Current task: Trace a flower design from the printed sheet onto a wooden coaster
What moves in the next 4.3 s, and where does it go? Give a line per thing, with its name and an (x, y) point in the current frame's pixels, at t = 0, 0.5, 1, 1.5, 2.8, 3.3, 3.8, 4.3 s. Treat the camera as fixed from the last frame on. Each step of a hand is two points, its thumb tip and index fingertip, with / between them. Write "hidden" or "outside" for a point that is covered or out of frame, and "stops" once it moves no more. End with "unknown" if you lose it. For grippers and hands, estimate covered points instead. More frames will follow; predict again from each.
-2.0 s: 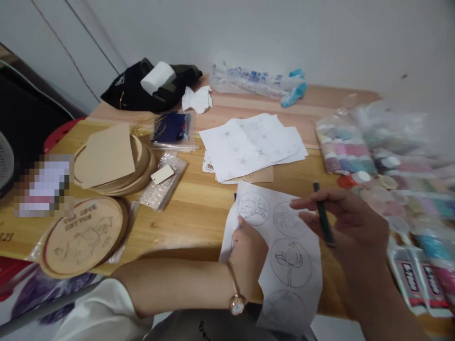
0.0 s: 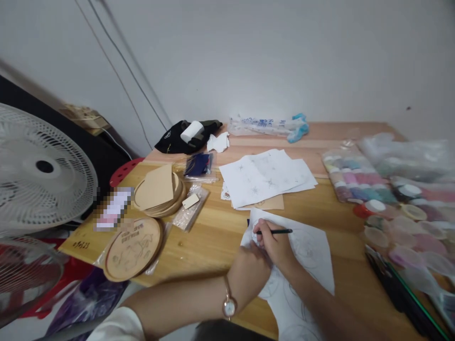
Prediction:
dark green-black pencil: (274, 231) (276, 229) (281, 239) (283, 241) (280, 238) stops
left hand: (259, 259)/(257, 259) (247, 222)/(245, 224) (249, 240)/(240, 240) (253, 242)/(247, 232) (253, 241)/(247, 237) stops
right hand: (258, 219)/(254, 235) (263, 216)/(256, 230) (258, 229)/(256, 234) (264, 233)/(258, 237) stops

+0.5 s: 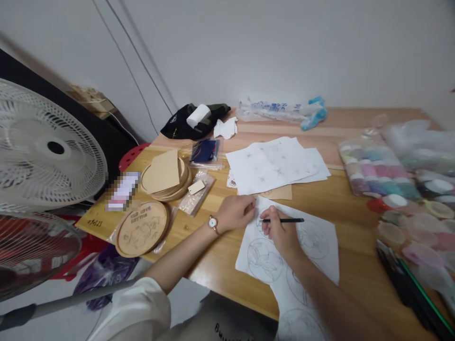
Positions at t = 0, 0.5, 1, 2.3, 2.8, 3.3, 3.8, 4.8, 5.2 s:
dark green-black pencil: (283, 220) (287, 229) (290, 231) (287, 228) stops
left hand: (253, 211)/(251, 213) (254, 228)/(245, 228) (258, 230)/(252, 221) (258, 229)/(252, 226) stops
right hand: (271, 206)/(262, 219) (263, 218)/(261, 223) (270, 222)/(264, 226) stops

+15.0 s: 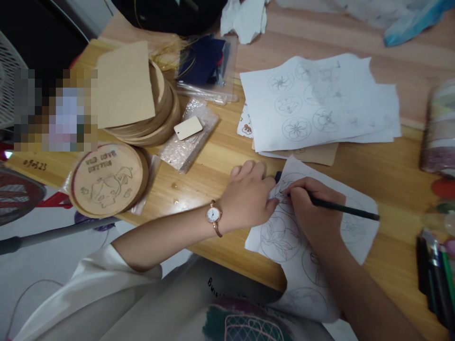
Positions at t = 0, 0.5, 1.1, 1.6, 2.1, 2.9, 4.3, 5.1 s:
dark green-black pencil: (332, 206) (332, 206) (331, 205) (331, 206) (330, 206) (329, 206) (341, 202) (329, 204)
right hand: (297, 189)/(289, 195) (296, 190)/(288, 196) (295, 190)/(288, 197) (295, 191)/(287, 197) (295, 191)/(287, 196) (293, 191)/(286, 198) (304, 174)/(293, 187) (298, 189)/(289, 195)

